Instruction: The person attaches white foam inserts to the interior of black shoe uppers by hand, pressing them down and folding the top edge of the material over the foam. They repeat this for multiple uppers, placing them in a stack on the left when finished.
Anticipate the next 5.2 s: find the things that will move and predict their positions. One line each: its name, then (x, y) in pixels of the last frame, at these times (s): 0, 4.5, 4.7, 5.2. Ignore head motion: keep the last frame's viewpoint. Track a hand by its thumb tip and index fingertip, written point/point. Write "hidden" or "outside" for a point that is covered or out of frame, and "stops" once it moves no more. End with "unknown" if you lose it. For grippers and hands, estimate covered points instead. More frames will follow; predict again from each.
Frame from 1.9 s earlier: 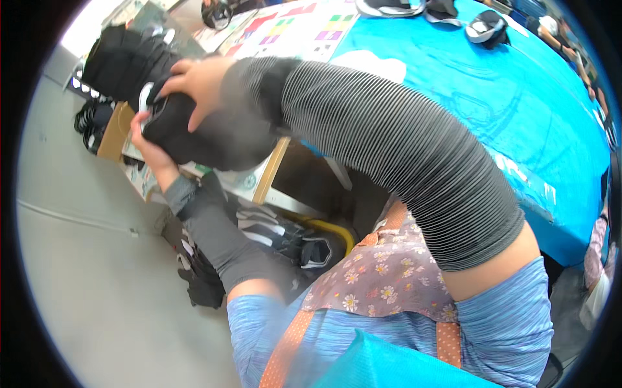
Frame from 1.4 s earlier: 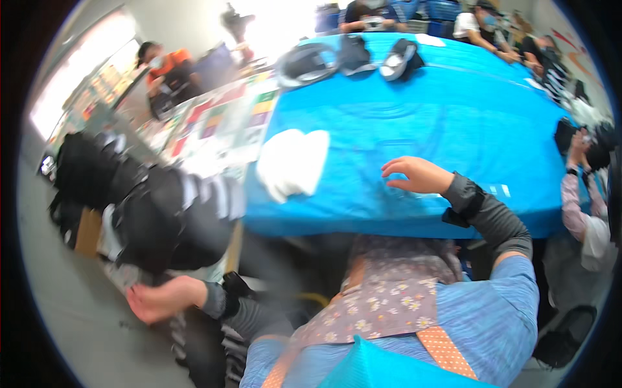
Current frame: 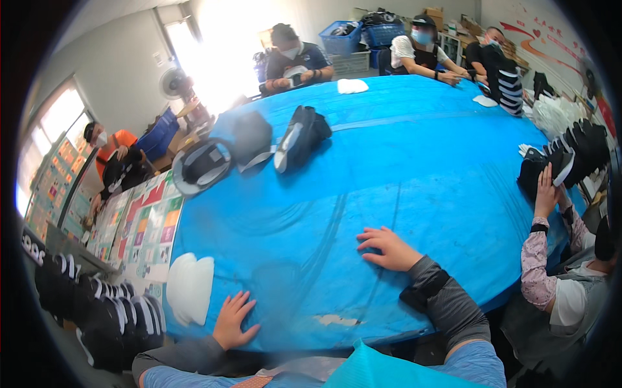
left hand: (259, 328)/(255, 305) (206, 312)/(194, 315) stops

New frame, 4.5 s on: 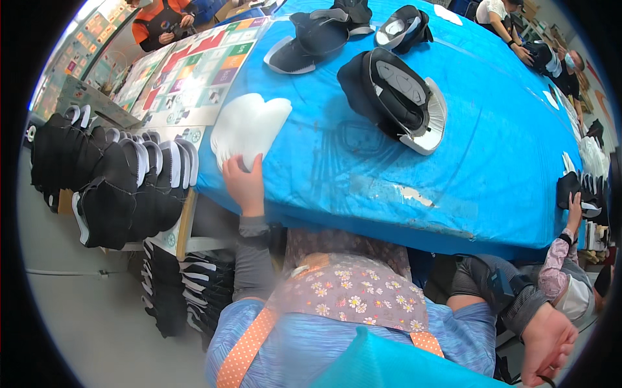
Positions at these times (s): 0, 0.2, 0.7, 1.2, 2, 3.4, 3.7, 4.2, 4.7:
white foam insert: (266, 131) (266, 131) (266, 131) (268, 133) (371, 161) (420, 179) (434, 183) (364, 177) (346, 163)
black shoe upper with grey lining and label: (391, 99) (391, 99) (391, 99) (391, 99) (391, 99) (391, 99) (388, 102) (352, 190) (350, 195)
left hand: (259, 156)/(241, 158) (259, 154)/(244, 156) (255, 153)/(244, 156) (237, 159)/(233, 162) (333, 156)/(325, 136) (375, 62)/(357, 40) (356, 67)/(352, 55) (319, 159)/(319, 122) (321, 155)/(329, 124)

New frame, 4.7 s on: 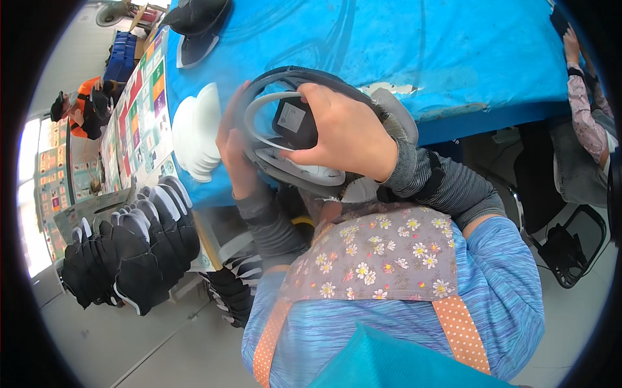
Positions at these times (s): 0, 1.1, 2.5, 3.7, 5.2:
black shoe upper with grey lining and label: (311, 134) (311, 132) (316, 134) (320, 117) (341, 129)
left hand: (233, 127)/(237, 87) (227, 131)/(234, 90) (257, 94)/(244, 92) (219, 105)/(250, 75) (286, 92)/(278, 85)
right hand: (288, 152)/(302, 93) (285, 148)/(298, 80) (278, 153)/(286, 83) (284, 152)/(263, 137) (324, 79)/(325, 77)

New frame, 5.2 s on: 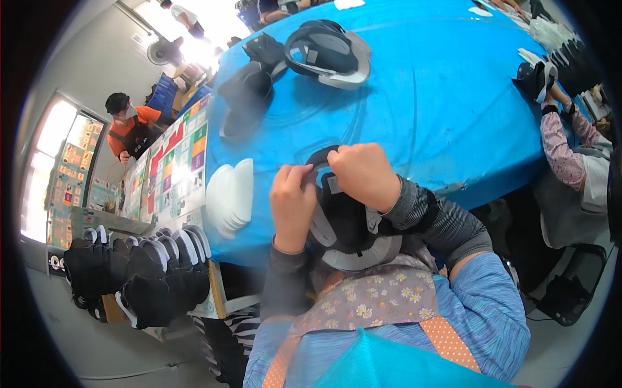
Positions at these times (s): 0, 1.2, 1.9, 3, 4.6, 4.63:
left hand: (311, 174)/(306, 168) (309, 184)/(302, 180) (315, 183)/(310, 177) (330, 189)/(331, 180) (329, 198)/(308, 185) (328, 201)/(310, 191)
right hand: (339, 168)/(340, 166) (346, 171)/(348, 170) (354, 168)/(354, 165) (369, 170)/(373, 163) (386, 173)/(388, 166) (386, 173)/(388, 166)

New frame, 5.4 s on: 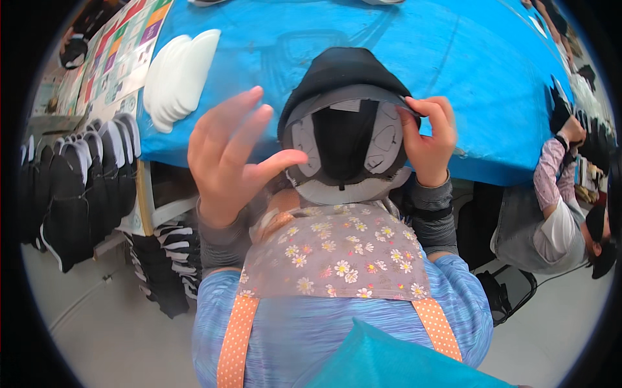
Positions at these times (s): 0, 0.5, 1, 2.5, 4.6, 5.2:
black shoe upper with grey lining and label: (344, 126) (344, 126) (343, 126) (328, 126) (323, 127) (330, 127)
black shoe upper with grey rim: hidden hidden hidden outside (568, 82) (568, 82)
left hand: (299, 151)/(266, 99) (284, 131)/(276, 132) (295, 127)/(273, 122) (290, 130)/(284, 94) (292, 140)/(285, 104) (282, 142)/(273, 109)
right hand: (402, 108)/(409, 101) (400, 108)/(407, 100) (395, 107)/(404, 100) outside outside outside

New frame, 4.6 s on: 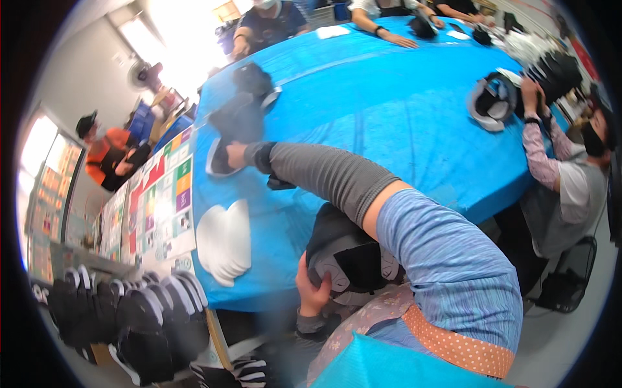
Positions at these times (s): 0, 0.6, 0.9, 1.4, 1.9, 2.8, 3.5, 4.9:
black shoe upper with grey lining and label: (350, 252) (355, 249) (358, 249) (356, 249) (369, 242) (369, 246) (371, 243) (363, 228)
black shoe upper with white toe edge: (233, 131) (317, 85) (353, 33) (440, 59) stops
left hand: (331, 270)/(316, 245) (324, 273)/(308, 251) (326, 270)/(314, 248) (325, 270)/(309, 249) (330, 254)/(320, 230) (339, 233)/(338, 224) (340, 237)/(325, 232) (321, 217)/(321, 205)
right hand: (234, 145)/(235, 146) (305, 55)/(300, 53) (358, 11)/(361, 4) (397, 98)/(391, 96) (393, 215)/(388, 196) (388, 213)/(386, 208) (390, 217)/(396, 205) (407, 184)/(382, 183)

